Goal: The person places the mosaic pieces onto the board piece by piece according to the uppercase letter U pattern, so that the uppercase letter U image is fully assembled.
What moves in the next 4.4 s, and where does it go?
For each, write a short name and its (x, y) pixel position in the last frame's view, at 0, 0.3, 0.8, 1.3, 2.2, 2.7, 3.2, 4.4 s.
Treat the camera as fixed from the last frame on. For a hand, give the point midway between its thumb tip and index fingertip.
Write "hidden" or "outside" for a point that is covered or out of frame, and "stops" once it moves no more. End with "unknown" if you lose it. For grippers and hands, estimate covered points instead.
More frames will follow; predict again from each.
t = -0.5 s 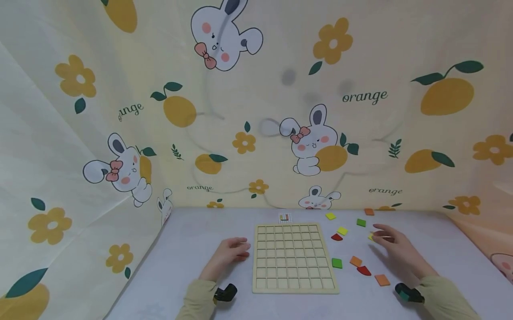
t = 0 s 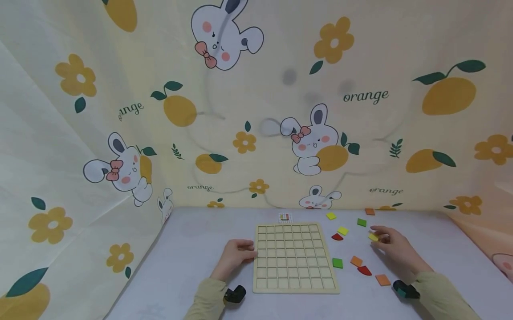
yellow square tile: (373, 237) (373, 237) (368, 237) (330, 225) (276, 233) (271, 237) stops
right hand: (376, 236) (376, 237) (370, 237) (332, 224) (279, 232) (275, 235) (275, 235) (323, 219)

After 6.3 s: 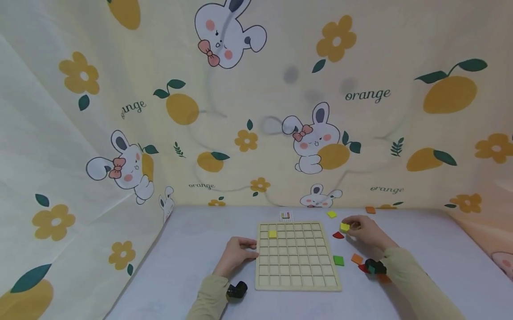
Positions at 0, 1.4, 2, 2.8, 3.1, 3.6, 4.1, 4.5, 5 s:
yellow square tile: (345, 227) (274, 242) stops
right hand: (348, 228) (279, 242) (278, 240) (280, 236) (295, 224) (325, 212) (333, 214) (334, 215) (337, 223)

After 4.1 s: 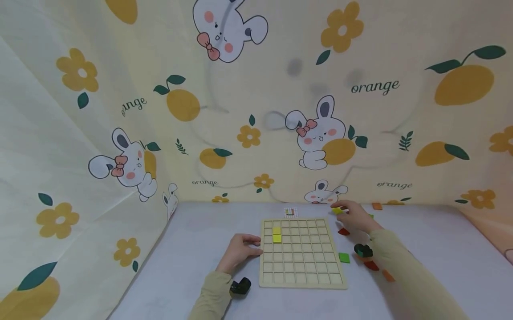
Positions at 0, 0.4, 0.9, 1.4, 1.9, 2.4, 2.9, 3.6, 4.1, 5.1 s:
yellow square tile: (337, 211) (337, 211) (338, 219) (338, 218) (315, 223) (287, 243) (279, 247) stops
right hand: (338, 211) (339, 212) (342, 220) (341, 219) (319, 223) (290, 242) (283, 245) (282, 246) (281, 246) (304, 236)

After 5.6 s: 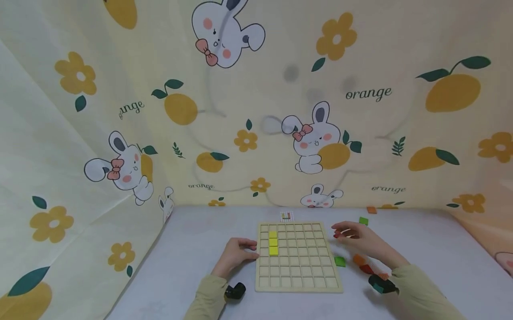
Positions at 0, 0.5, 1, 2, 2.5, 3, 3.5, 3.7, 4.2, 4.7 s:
red quarter-circle tile: (337, 235) (337, 235) (337, 235) (337, 235) (337, 235) (339, 236) (340, 236) (341, 237) (336, 232) (307, 242)
right hand: (339, 232) (365, 239) (371, 250) (356, 244) (346, 235) (344, 236) (346, 236) (346, 236) (342, 230) (313, 239)

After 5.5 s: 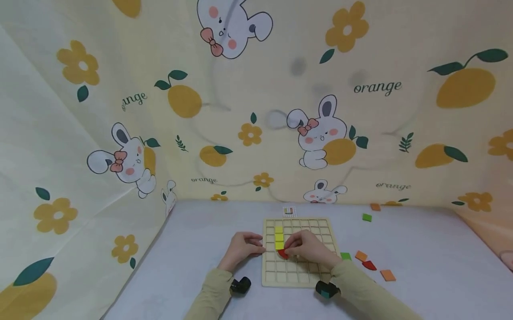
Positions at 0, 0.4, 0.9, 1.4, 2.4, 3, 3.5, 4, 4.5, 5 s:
right hand: (289, 249) (287, 250) (288, 252) (286, 256) (289, 254) (317, 242) (348, 240) (351, 253) stops

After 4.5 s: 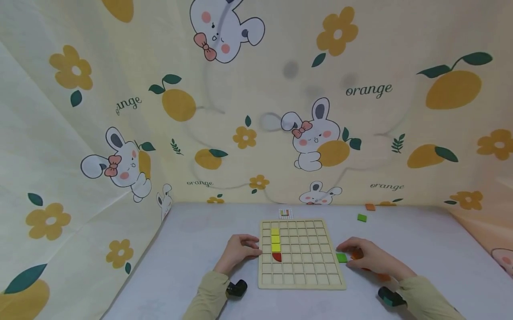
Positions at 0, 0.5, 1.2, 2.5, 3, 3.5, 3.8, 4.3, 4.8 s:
green square tile: (341, 258) (342, 258) (329, 243) (287, 258) stops
right hand: (344, 255) (345, 257) (334, 242) (293, 258) (292, 257) (291, 256) (292, 255) (292, 254) (306, 241)

